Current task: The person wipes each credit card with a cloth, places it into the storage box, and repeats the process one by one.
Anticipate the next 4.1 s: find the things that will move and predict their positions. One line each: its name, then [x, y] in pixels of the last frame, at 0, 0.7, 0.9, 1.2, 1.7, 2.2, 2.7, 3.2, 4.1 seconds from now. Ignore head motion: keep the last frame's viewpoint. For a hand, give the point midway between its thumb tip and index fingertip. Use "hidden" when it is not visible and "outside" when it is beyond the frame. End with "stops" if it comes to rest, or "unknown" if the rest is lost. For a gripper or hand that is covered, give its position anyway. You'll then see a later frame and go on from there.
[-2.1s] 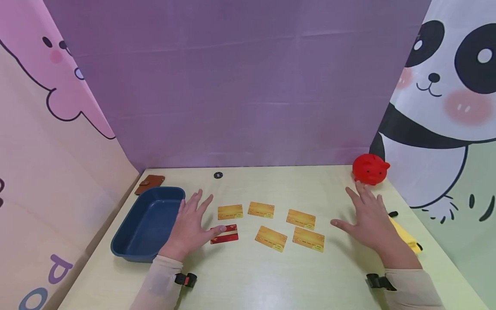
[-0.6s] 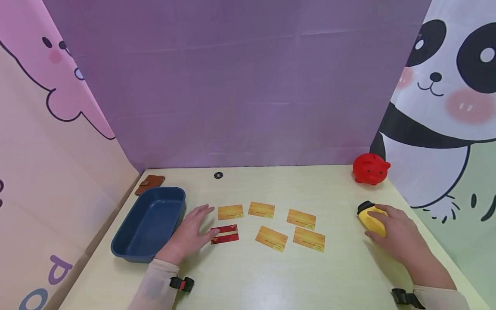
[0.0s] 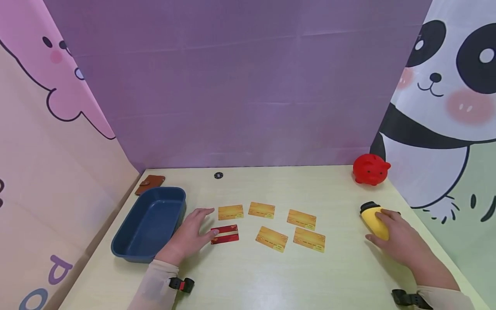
yellow and black handheld tool: [379, 224] [381, 224] [382, 224] [383, 222] [386, 223] [387, 222] [388, 221] [388, 219] [382, 219]
left hand: [227, 218] [229, 221] [229, 222] [229, 222] [229, 223] [229, 223] [229, 224] [229, 231] [228, 235]
right hand: [376, 224] [383, 223] [383, 223] [389, 221] [391, 220] [394, 220] [395, 218] [394, 217] [387, 216]

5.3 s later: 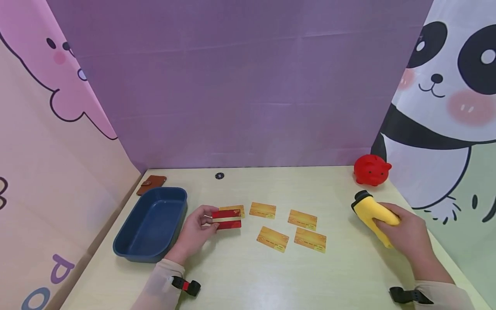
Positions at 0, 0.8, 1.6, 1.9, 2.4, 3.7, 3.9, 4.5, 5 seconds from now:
yellow and black handheld tool: [374, 214] [343, 207] [318, 207] [307, 212] [292, 220] [286, 221] [279, 227] [278, 229] [276, 231]
red credit card: [226, 219] [235, 218] [246, 220] [250, 222] [255, 224] [257, 225] [260, 228] stops
left hand: [229, 216] [236, 215] [246, 216] [249, 217] [254, 218] [255, 220] [258, 222] stops
right hand: [381, 210] [352, 205] [327, 205] [317, 209] [301, 217] [296, 221] [290, 228] [291, 230] [288, 231]

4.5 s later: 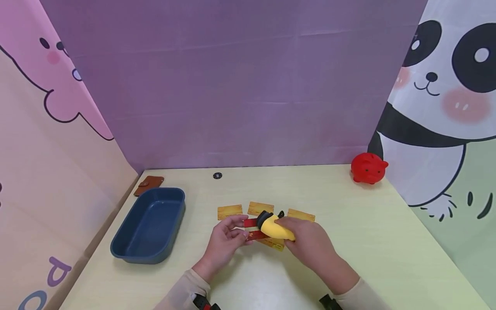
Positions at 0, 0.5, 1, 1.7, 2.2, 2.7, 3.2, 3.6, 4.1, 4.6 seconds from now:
yellow and black handheld tool: [277, 228] [274, 231] [275, 230] [282, 226] [292, 218] [293, 217] [292, 218] [292, 218] [290, 218] [282, 224]
red credit card: [259, 228] [259, 229] [260, 229] [258, 227] [253, 224] [252, 224] [246, 213] [249, 218] [253, 222] [260, 228]
left hand: [257, 222] [259, 223] [259, 223] [256, 221] [252, 219] [250, 220] [248, 219] [249, 215] [250, 215] [257, 222]
right hand: [289, 229] [286, 230] [287, 231] [295, 225] [302, 219] [303, 218] [302, 218] [301, 218] [301, 218] [296, 222]

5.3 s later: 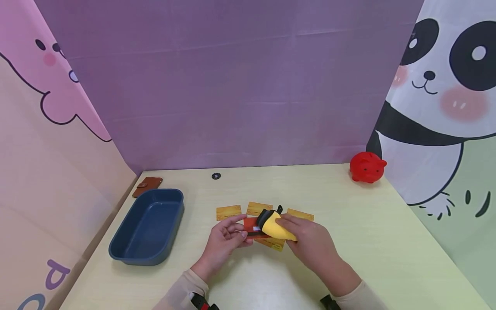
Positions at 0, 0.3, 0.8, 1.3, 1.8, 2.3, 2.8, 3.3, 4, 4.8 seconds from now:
yellow and black handheld tool: [277, 227] [276, 228] [279, 227] [272, 231] [284, 222] [295, 214] [307, 210] [319, 207] [331, 208] [343, 207]
red credit card: [259, 227] [259, 227] [257, 225] [259, 227] [257, 224] [254, 220] [245, 215] [226, 205] [188, 192] [150, 201]
left hand: [256, 221] [256, 222] [255, 222] [257, 224] [254, 221] [251, 219] [242, 214] [224, 207] [186, 197] [152, 202]
right hand: [289, 227] [289, 229] [292, 228] [285, 232] [298, 223] [309, 214] [320, 210] [330, 207] [341, 207] [352, 206]

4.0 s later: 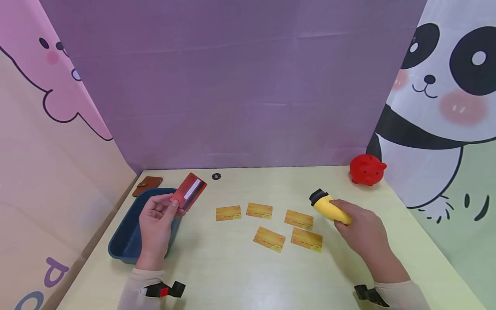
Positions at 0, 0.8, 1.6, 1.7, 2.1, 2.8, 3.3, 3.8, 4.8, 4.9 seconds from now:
yellow and black handheld tool: [330, 209] [342, 209] [342, 208] [343, 208] [344, 208] [348, 208] [345, 209] [344, 210] stops
red credit card: [188, 192] [150, 200] [153, 222] [155, 226] stops
left hand: [186, 196] [152, 201] [154, 213] [154, 214] [156, 208] [186, 198] [216, 202] [230, 209] [235, 211] [234, 212]
right hand: [340, 209] [352, 208] [350, 208] [351, 208] [352, 208] [356, 208] [354, 209] [353, 210] stops

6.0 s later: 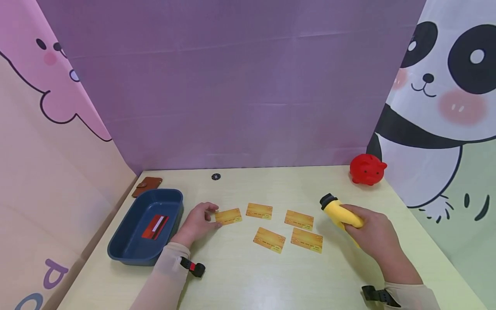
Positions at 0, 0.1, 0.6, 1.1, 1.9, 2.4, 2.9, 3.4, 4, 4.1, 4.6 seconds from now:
gold credit card: [229, 216] [229, 217] [230, 219] [233, 222] [232, 224] [231, 224] [230, 225] [228, 221] [232, 214] [234, 214] [246, 219]
left hand: [231, 214] [230, 214] [232, 215] [234, 217] [235, 222] [235, 223] [234, 222] [232, 217] [235, 210] [236, 210] [247, 214]

